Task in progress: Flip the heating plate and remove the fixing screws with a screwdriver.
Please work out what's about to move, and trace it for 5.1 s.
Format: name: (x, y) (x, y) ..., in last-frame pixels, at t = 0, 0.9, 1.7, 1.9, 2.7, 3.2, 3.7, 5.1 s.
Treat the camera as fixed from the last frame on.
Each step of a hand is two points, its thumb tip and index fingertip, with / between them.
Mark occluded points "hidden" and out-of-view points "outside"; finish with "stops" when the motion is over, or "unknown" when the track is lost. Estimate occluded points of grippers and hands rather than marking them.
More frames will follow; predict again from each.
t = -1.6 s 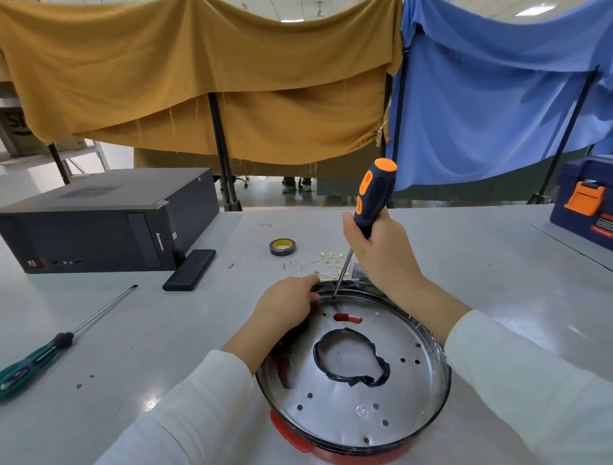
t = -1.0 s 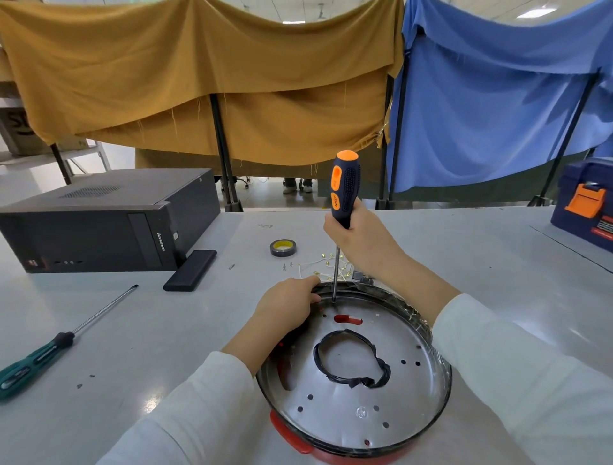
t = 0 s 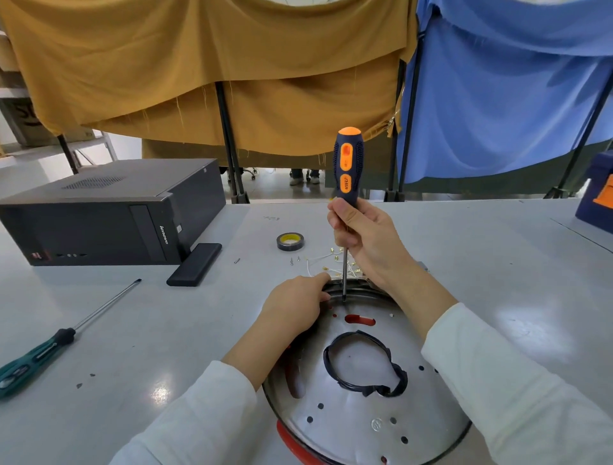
orange and navy screwdriver: (347, 190) (360, 190) (378, 190) (386, 189) (355, 192) (349, 189) (350, 188) (361, 186)
right hand: (338, 203)/(328, 206) (326, 198)/(354, 204) (343, 191)/(373, 203) (358, 188)/(377, 192) (340, 205)/(346, 205) (347, 199)/(335, 205) (348, 202)/(334, 203) (367, 194)/(340, 202)

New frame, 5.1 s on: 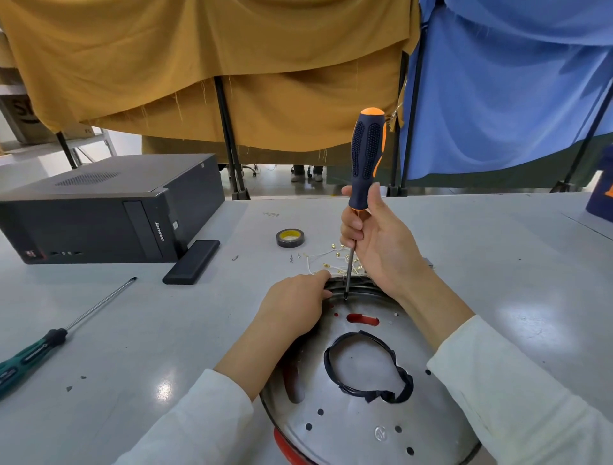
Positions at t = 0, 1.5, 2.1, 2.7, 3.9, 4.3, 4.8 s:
left hand: (326, 284)/(322, 281) (326, 284)/(321, 281) (340, 286)/(342, 275) (344, 291)/(344, 286) stops
right hand: (369, 186)/(341, 195) (360, 194)/(348, 193) (374, 187)/(337, 190) (360, 196)/(359, 195) (359, 194)/(350, 191) (353, 197)/(346, 196) (365, 192)/(349, 190)

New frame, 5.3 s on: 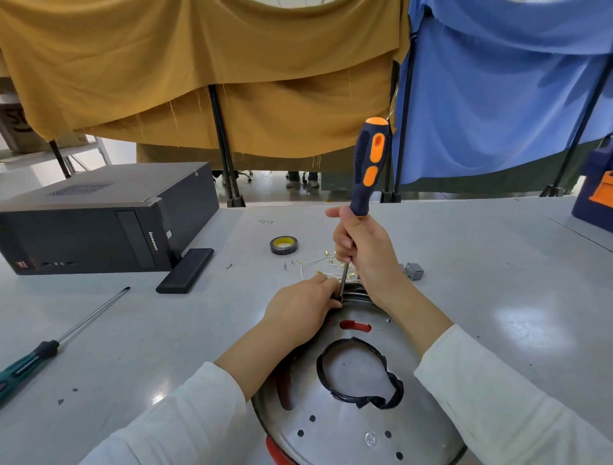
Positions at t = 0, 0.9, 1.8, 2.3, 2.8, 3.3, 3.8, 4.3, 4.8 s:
orange and navy screwdriver: (365, 185) (394, 179) (381, 296) (359, 310) (361, 304) (364, 292) (348, 281) (455, 292) (453, 296)
left hand: (339, 295)/(331, 294) (341, 297)/(333, 293) (316, 282)/(314, 288) (279, 276)/(273, 275) (272, 266)/(278, 267) (272, 254)/(278, 248) (320, 220)/(330, 218) (323, 288)/(322, 280) (302, 290)/(324, 279)
right hand: (343, 206)/(328, 213) (356, 201)/(362, 205) (353, 302)/(356, 289) (356, 311)/(345, 289) (358, 305)/(348, 291) (342, 310)/(344, 281) (343, 276)/(326, 238) (430, 271)/(426, 268) (450, 303)/(454, 298)

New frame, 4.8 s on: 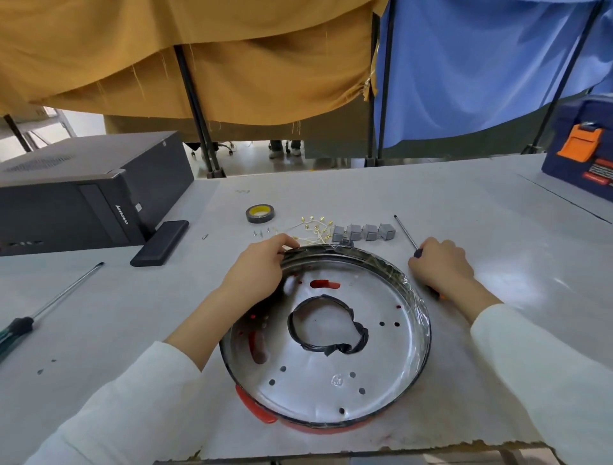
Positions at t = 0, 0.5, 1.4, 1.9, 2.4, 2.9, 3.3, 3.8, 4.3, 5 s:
orange and navy screwdriver: (418, 251) (434, 255) stops
round metal heating plate: (326, 335) (320, 334) (372, 261) (356, 288) (373, 300) (398, 323) (398, 328) (402, 337) (402, 334) (406, 330)
red plastic ring base: (306, 428) (306, 428) (241, 340) (207, 342) (207, 343) (212, 337) (223, 330) (223, 323) stops
left hand: (273, 254)/(295, 242) (251, 249)/(258, 247) (177, 297)/(198, 275) (155, 299)/(184, 272) (159, 298)/(188, 271) (172, 286)/(197, 267) (185, 278)/(204, 262) (339, 289)/(333, 258) (320, 297)/(343, 278) (318, 293)/(341, 270)
right hand: (418, 260)/(423, 255) (369, 270)/(379, 275) (450, 261)/(457, 266) (416, 305)/(424, 309) (448, 290)/(453, 296) (470, 294)/(477, 303) (474, 299)/(479, 312) (380, 247)/(388, 255) (383, 250)/(377, 250) (440, 247)/(464, 260)

